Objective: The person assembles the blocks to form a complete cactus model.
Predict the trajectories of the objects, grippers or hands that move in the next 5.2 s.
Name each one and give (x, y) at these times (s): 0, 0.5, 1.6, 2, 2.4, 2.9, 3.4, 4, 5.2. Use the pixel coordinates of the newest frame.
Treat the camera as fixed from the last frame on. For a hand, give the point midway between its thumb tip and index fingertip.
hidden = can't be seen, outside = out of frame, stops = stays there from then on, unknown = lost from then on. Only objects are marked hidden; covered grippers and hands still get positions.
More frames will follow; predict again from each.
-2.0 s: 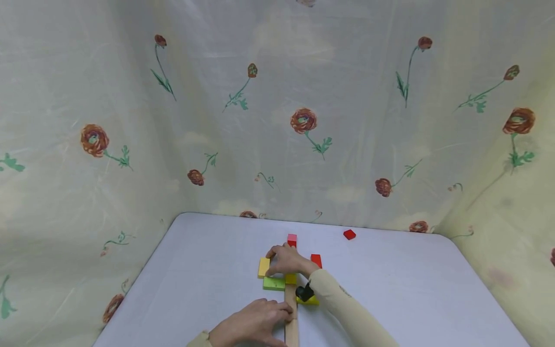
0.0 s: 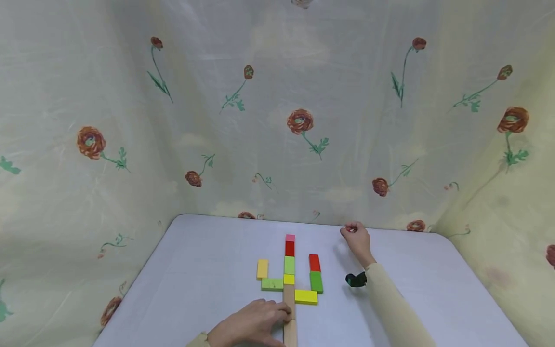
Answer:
small red square block: (350, 229) (347, 234) (343, 239) (335, 242) (322, 239) (285, 243) (267, 253) (264, 254) hidden
right hand: (345, 224) (352, 230) (347, 238) (340, 239) (327, 236) (292, 238) (275, 245) (273, 247) unknown

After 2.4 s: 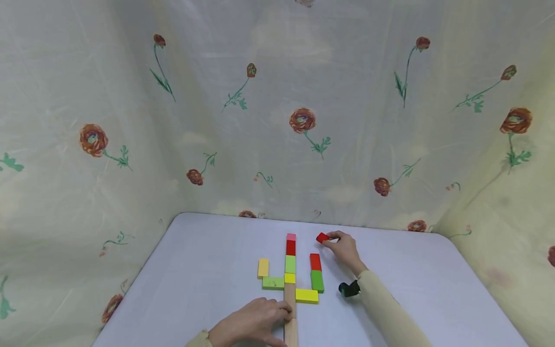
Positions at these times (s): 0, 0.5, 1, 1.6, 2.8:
small red square block: (323, 238) (287, 242) (268, 251) (265, 253) hidden
right hand: (328, 235) (293, 237) (276, 244) (274, 246) unknown

